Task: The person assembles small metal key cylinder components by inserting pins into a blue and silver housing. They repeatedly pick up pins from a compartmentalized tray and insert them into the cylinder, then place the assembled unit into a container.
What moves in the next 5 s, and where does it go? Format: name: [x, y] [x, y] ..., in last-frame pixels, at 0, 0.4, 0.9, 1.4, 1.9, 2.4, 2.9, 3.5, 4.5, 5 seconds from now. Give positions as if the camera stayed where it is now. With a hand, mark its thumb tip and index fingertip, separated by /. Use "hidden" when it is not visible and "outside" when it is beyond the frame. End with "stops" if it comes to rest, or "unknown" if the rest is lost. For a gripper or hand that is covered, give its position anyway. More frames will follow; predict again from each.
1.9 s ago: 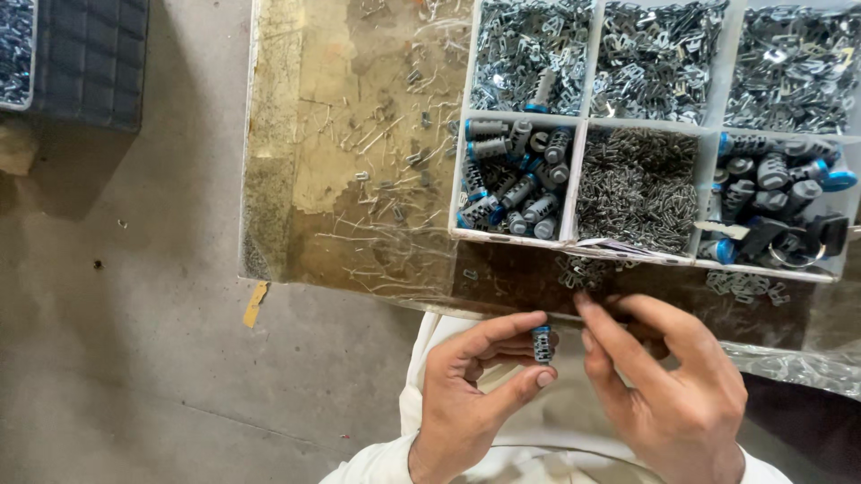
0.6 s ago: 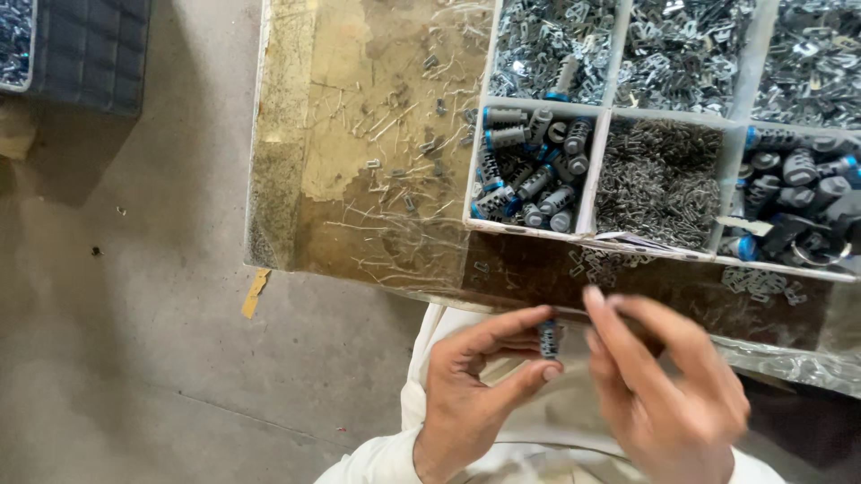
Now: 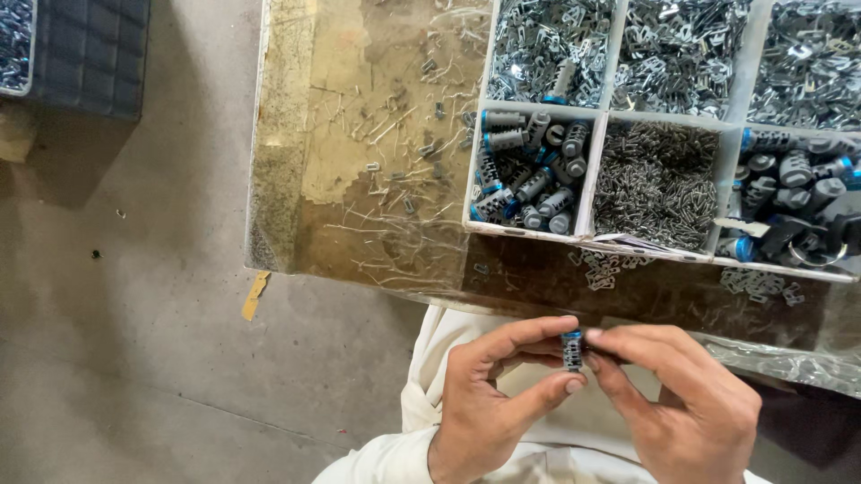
grey lock cylinder with blue cap: [572, 351] [574, 351] [610, 370] [582, 371] [600, 376] hidden hidden hidden hidden hidden
black-headed keys on a ring: [799, 242] [799, 242] [799, 242] [798, 390] [636, 382] hidden hidden hidden hidden hidden
pinch of small silver lock wafers: hidden hidden hidden hidden hidden hidden hidden hidden [541, 194] [446, 237]
left hand: [576, 384]/[567, 321] [578, 386]/[573, 320] [598, 395]/[597, 354] [579, 392]/[577, 360] [596, 396]/[598, 364] [533, 354]/[529, 312] [557, 368]/[564, 341] [556, 365]/[564, 345] [518, 324]/[415, 253] [522, 312]/[431, 245]
right hand: [594, 359]/[605, 335] [595, 368]/[602, 345] [606, 375]/[623, 332] [834, 370]/[839, 343] [632, 383]/[630, 345] [671, 313]/[667, 264] [508, 70]/outside [518, 73]/[492, 11] [478, 219]/[456, 193] [484, 279]/[455, 241]

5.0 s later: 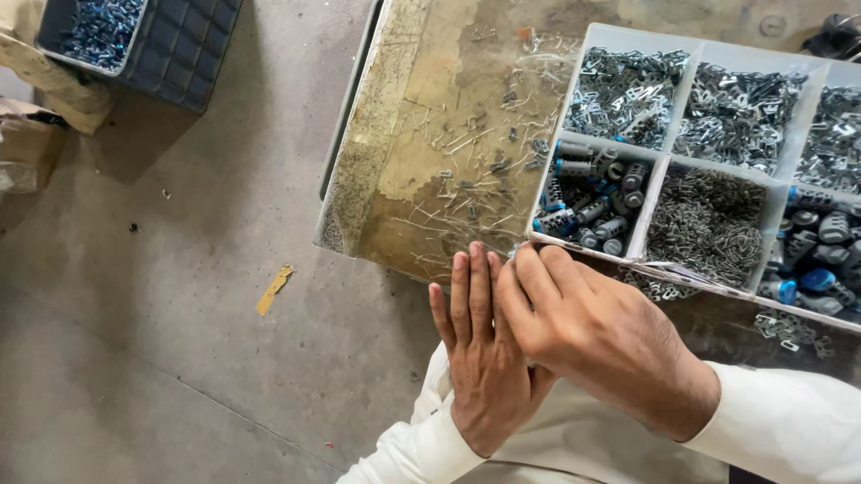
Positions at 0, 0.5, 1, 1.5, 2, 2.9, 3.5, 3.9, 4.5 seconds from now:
pinch of small silver lock wafers: [515, 253] [516, 250] [527, 261] [517, 255] [533, 251] [533, 251] [533, 251] hidden hidden
grey lock cylinder with blue cap: hidden hidden hidden hidden hidden [601, 193] [665, 320] [790, 196] [779, 205]
left hand: [568, 336]/[493, 260] [571, 339]/[495, 260] [582, 365]/[507, 282] [570, 361]/[519, 290] [609, 381]/[568, 305] [589, 368]/[600, 329] [671, 359]/[665, 280] [768, 228]/[829, 164] [754, 243]/[810, 173]
right hand: [546, 295]/[526, 257] [570, 311]/[536, 256] [564, 310]/[559, 267] [552, 306]/[553, 271] [648, 215]/[629, 184] [613, 214]/[597, 178] [758, 268]/[783, 207] [777, 247]/[804, 209] [795, 249]/[808, 231]

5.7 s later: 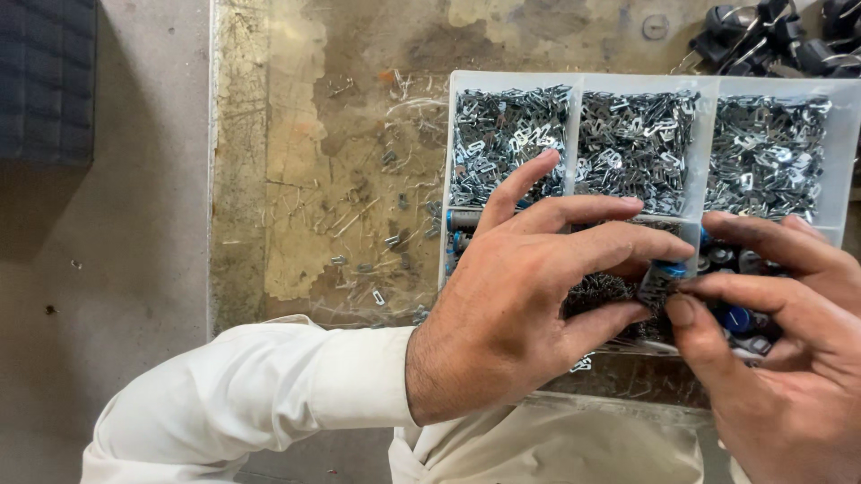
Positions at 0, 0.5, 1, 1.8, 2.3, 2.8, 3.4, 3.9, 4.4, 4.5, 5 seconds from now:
grey lock cylinder with blue cap: [659, 282] [663, 286] [665, 284] [666, 283] [659, 296] [666, 293] [671, 292] [671, 295] [667, 295] [667, 293] [672, 281]
left hand: [641, 324]/[684, 252] [640, 326]/[697, 263] [638, 324]/[696, 259] [646, 324]/[694, 252] [638, 325]/[699, 266] [647, 332]/[700, 270] [653, 337]/[694, 259] [658, 341]/[688, 268] [660, 345]/[684, 264] [655, 335]/[687, 259] [653, 314]/[689, 242]
right hand: [676, 303]/[692, 295] [685, 310]/[699, 296] [678, 305]/[693, 298] [678, 304]/[695, 297] [683, 309]/[699, 314] [670, 325]/[685, 322] [700, 313]/[709, 320] [695, 309]/[712, 322] [685, 317]/[705, 325] [685, 317]/[698, 324] [698, 309]/[708, 287]

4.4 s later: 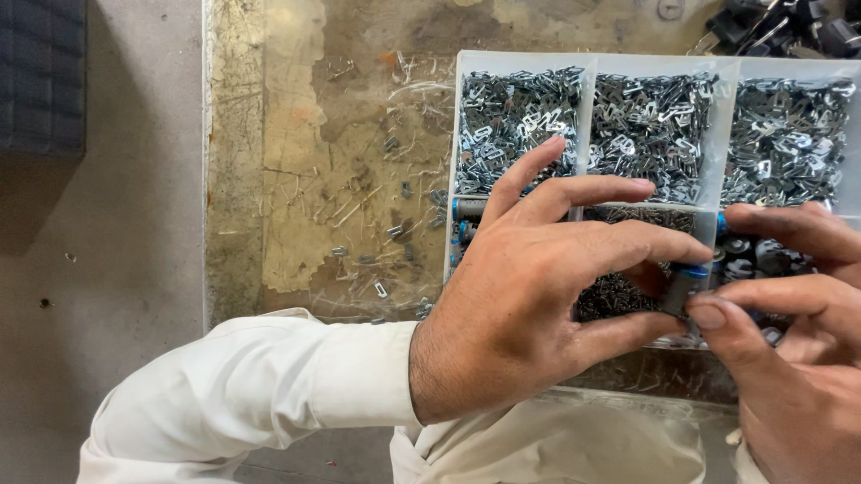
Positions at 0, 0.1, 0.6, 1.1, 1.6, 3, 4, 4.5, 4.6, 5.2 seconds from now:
grey lock cylinder with blue cap: [682, 289] [682, 287] [689, 274] outside [628, 473] [572, 410] [612, 434] [606, 428] [610, 425] [611, 424]
black-headed keys on a ring: hidden hidden hidden outside outside [773, 290] stops
left hand: [674, 341]/[701, 257] [668, 331]/[704, 251] [667, 309]/[708, 232] outside/[633, 466] outside/[623, 443] [583, 447]/[568, 381] [607, 465]/[614, 397] [612, 466]/[609, 398] [613, 464]/[609, 398] [618, 463]/[608, 392]
right hand: [697, 311]/[718, 319] [697, 311]/[711, 318] [714, 304]/[724, 280] outside outside [641, 388]/[656, 362] [623, 438]/[635, 414] [709, 409]/[719, 388] [712, 389]/[725, 365] [661, 431]/[674, 413]

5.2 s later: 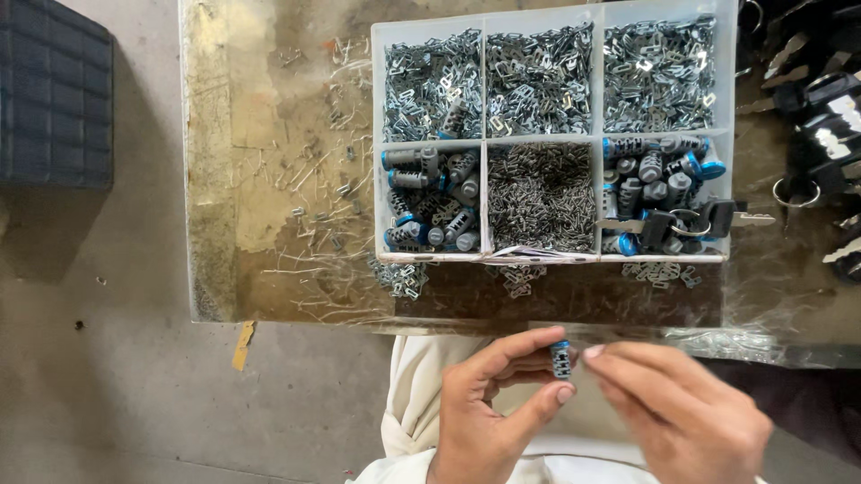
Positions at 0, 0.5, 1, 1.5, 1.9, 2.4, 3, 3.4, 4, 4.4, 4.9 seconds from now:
grey lock cylinder with blue cap: [561, 360] [564, 368] [525, 361] [429, 348] [430, 345] [467, 352] [482, 354] [454, 344] [508, 359] stops
left hand: [569, 394]/[557, 333] [567, 398]/[563, 338] [526, 393]/[522, 333] [439, 373]/[425, 322] [440, 371]/[428, 319] [475, 383]/[465, 326] [487, 387]/[476, 326] [466, 371]/[448, 320] [511, 390]/[503, 328] [516, 387]/[505, 328] [519, 383]/[508, 327]
right hand: [608, 363]/[613, 341] [589, 378]/[594, 361] [553, 367]/[546, 343] [459, 321]/[442, 289] [480, 325]/[465, 291] [501, 354]/[498, 332] [506, 363]/[500, 337] [489, 339]/[486, 317] [530, 373]/[526, 347] [557, 332]/[552, 305] [554, 330]/[557, 313]

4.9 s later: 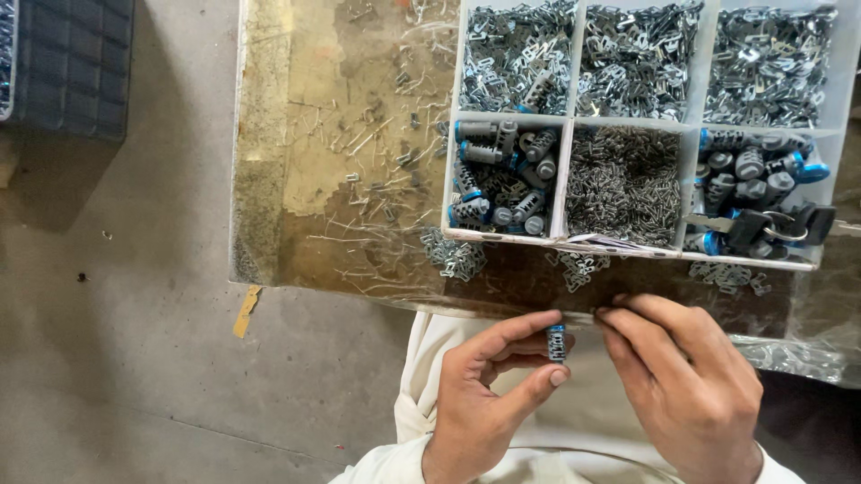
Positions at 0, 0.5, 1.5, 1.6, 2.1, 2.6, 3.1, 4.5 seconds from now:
grey lock cylinder with blue cap: [556, 344] [567, 349] [485, 326] [481, 326] [534, 340] [550, 344] [584, 363] [589, 366]
black-headed keys on a ring: [776, 227] [776, 227] [776, 227] [776, 227] [776, 227] [776, 227] [776, 227] [636, 375]
left hand: [565, 375]/[555, 317] [572, 382]/[564, 320] [498, 356]/[480, 301] [495, 354]/[476, 301] [539, 372]/[530, 313] [554, 377]/[546, 312] [576, 385]/[572, 337] [567, 375]/[571, 352]
right hand: [606, 324]/[614, 306] [603, 366]/[613, 350] [512, 302]/[496, 251] [513, 299]/[503, 254] [560, 348]/[568, 326] [574, 364]/[574, 340] [590, 372]/[603, 331] [632, 378]/[640, 348]

